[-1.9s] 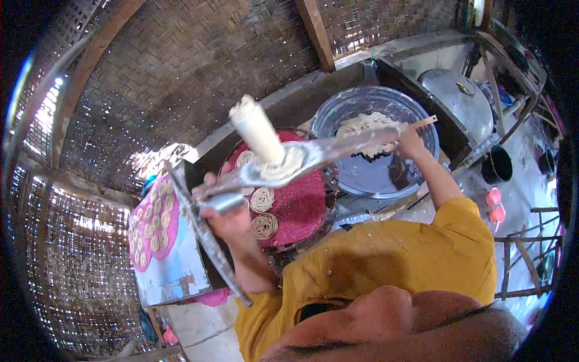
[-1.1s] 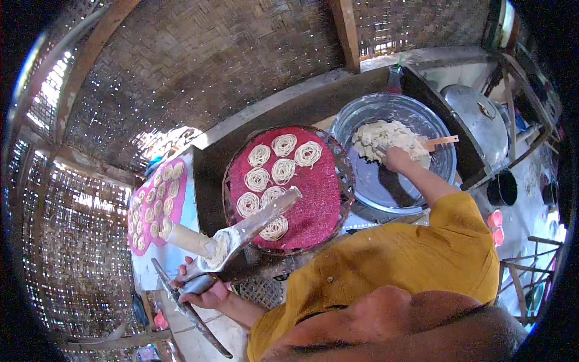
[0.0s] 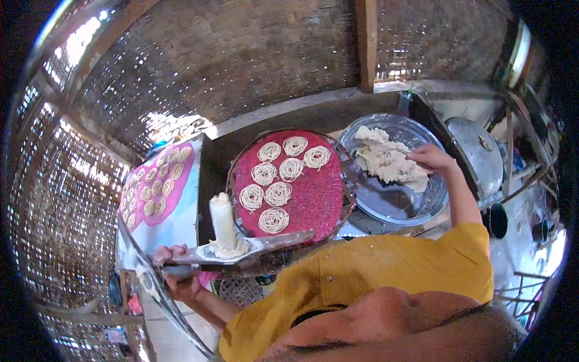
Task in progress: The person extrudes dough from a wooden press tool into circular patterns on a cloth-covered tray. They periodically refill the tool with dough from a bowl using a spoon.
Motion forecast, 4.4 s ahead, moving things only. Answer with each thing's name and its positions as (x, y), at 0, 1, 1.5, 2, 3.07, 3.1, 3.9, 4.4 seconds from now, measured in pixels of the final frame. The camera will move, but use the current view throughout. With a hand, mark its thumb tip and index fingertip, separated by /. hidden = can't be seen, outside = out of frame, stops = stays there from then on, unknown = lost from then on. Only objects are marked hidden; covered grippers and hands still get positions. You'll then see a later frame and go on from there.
wooden press handle with metal cylinder: (158, 285) (251, 235) (249, 246) (231, 259) (230, 247) (230, 246) (227, 233) (214, 233)
wooden press handle with white plunger: (233, 251) (279, 238) (269, 278) (267, 265) (257, 254) (257, 253) (253, 239) (246, 237)
flat dough-covered scooping stick: (412, 157) (284, 218) (291, 214) (291, 187) (265, 210) (259, 213) (249, 196) (200, 219)
left hand: (169, 278)/(161, 258) (251, 226)/(240, 207) (248, 243)/(233, 228) (234, 247)/(225, 233) (232, 238)/(221, 223) (231, 237)/(221, 222) (229, 226)/(220, 213) (211, 223)/(203, 209)
right hand: (409, 157)/(411, 163) (289, 233)/(267, 231) (321, 206)/(305, 200) (324, 185)/(319, 172) (252, 233)/(241, 227) (254, 229)/(243, 226) (251, 216)/(238, 212) (237, 219)/(234, 214)

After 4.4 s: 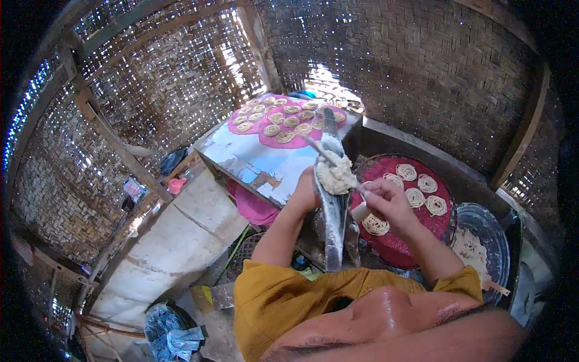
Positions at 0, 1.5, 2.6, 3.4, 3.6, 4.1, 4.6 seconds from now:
wooden press handle with metal cylinder: (332, 192) (328, 180) (364, 165) (408, 200) (421, 195) (444, 233) (426, 216)
wooden press handle with white plunger: (354, 217) (355, 212) (428, 207) (437, 187) (453, 191) (491, 222) (451, 212)
flat dough-covered scooping stick: (342, 172) (366, 167) hidden hidden hidden hidden hidden
left hand: (340, 183)/(340, 168) (339, 177)/(336, 168) (384, 160)/(390, 131) (412, 227)/(424, 194) (425, 223)/(434, 191) (415, 127)/(474, 102) (409, 135)/(424, 140)
right hand: (372, 196)/(369, 192) (383, 178)/(387, 168) (462, 221)/(423, 212) (423, 240)/(442, 199) (446, 247)/(457, 204) (482, 279)/(451, 257) (464, 253)/(445, 248)

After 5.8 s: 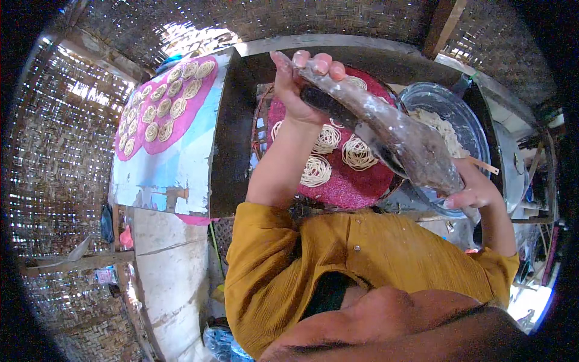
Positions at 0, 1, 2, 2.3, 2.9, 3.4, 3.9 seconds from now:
wooden press handle with metal cylinder: (373, 145) (398, 111) (382, 156) (355, 171) (360, 188) (361, 192) (361, 169)
wooden press handle with white plunger: (403, 138) (429, 117) (413, 141) (383, 159) (392, 180) (393, 189) (395, 172)
left hand: (270, 61)/(295, 65) (358, 155)/(364, 132) (297, 49)/(334, 51) (265, 82)/(295, 87) (245, 99)/(281, 111) (245, 106)/(285, 123) (366, 149)/(368, 150)
right hand: (449, 209)/(430, 173) (450, 184)/(443, 154) (448, 182)/(421, 184) (422, 201)/(405, 201) (439, 233)/(426, 204) (436, 240)/(424, 205) (436, 236)/(425, 195)

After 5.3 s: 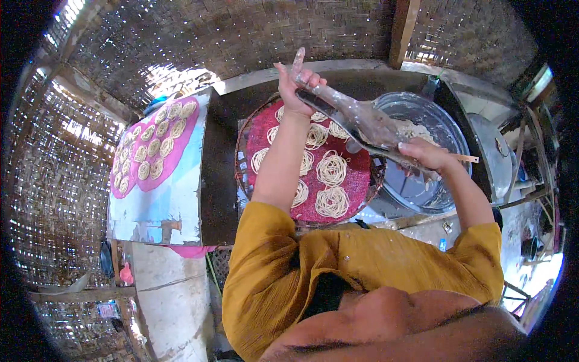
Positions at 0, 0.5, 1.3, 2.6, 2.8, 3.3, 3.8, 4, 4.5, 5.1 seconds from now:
wooden press handle with metal cylinder: (359, 138) (354, 137) (365, 139) (370, 117) (285, 138) (240, 249) (257, 244) (264, 238) (287, 226) (283, 223)
wooden press handle with white plunger: (371, 123) (374, 128) (386, 132) (386, 112) (311, 140) (246, 236) (259, 231) (270, 228) (300, 225) (297, 222)
left hand: (272, 67)/(303, 50) (262, 67)/(294, 49) (282, 67)/(324, 53) (347, 148)/(337, 119) (315, 151)/(300, 127) (243, 238)/(237, 231) (257, 236)/(252, 232) (267, 238)/(258, 234) (276, 218)/(269, 215) (275, 222)/(263, 215)
right hand: (399, 148)/(399, 163) (409, 157)/(408, 161) (423, 170)/(420, 166) (413, 155)/(405, 156) (363, 180)/(348, 165) (367, 133)/(361, 131) (365, 132)/(360, 133) (369, 136)/(364, 136) (339, 145)/(334, 145) (347, 146)/(344, 146)

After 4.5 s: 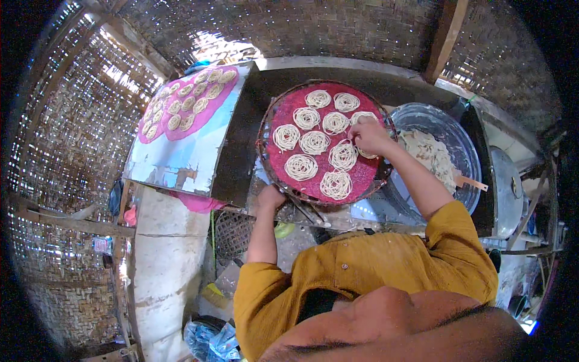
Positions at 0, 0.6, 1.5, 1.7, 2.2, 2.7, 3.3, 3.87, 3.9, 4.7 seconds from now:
wooden press handle with metal cylinder: (293, 202) (291, 199) (283, 196) stops
round red cloth with dough coils: (326, 143) (326, 143) (326, 143) (326, 143) (326, 143) (326, 143) (328, 140) (326, 140) (327, 141) (224, 131)
left hand: (285, 193)/(279, 189) (283, 197)/(274, 188) (270, 149)/(262, 143) (268, 150)/(259, 144) (268, 149)/(262, 143) (269, 145)/(260, 140) (269, 142)/(262, 141) (271, 150)/(264, 149) (271, 149)/(264, 148) (173, 137)/(173, 136)
right hand: (357, 138)/(353, 137) (364, 141)/(362, 140) (412, 146)/(416, 137) (378, 169)/(377, 161) (356, 175)/(349, 169) (402, 128)/(402, 122) (373, 108)/(375, 105) (368, 103)/(372, 106) (368, 103)/(373, 106) (272, 67)/(278, 66)

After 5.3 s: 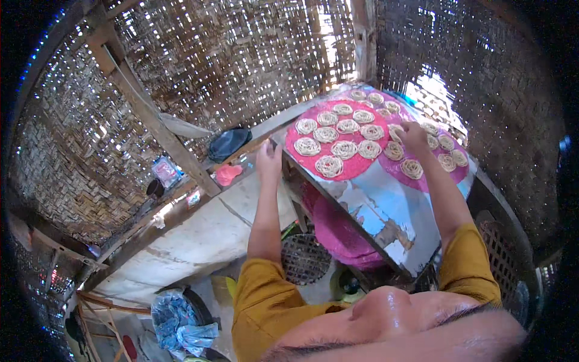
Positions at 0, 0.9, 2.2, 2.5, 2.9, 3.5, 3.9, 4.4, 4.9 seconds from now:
wooden press handle with metal cylinder: (421, 299) (421, 299) (421, 299) (421, 299) (421, 299) (421, 299) (410, 289) (410, 282) (462, 305)
wooden press handle with white plunger: (429, 309) (429, 309) (429, 309) (429, 309) (429, 309) (429, 309) (419, 301) (422, 287) (482, 304)
round pink mesh cloth: hidden (346, 231) (532, 301) (523, 311) (520, 265) (488, 285) stops
left hand: (279, 145)/(267, 142) (324, 225)/(314, 218) (540, 275)/(544, 258) (537, 280)/(543, 246) (547, 235)/(547, 204) (458, 257)/(463, 234) (405, 296)/(400, 286) (405, 288)/(406, 279) (463, 298)/(464, 280)
right hand: (398, 133)/(403, 127) (499, 295)/(500, 287) (500, 304)/(495, 290) (495, 297)/(485, 284) (496, 293)/(484, 273) (497, 306)/(514, 294) (496, 309)/(513, 295) (498, 305)/(513, 290) (488, 339)/(499, 314)

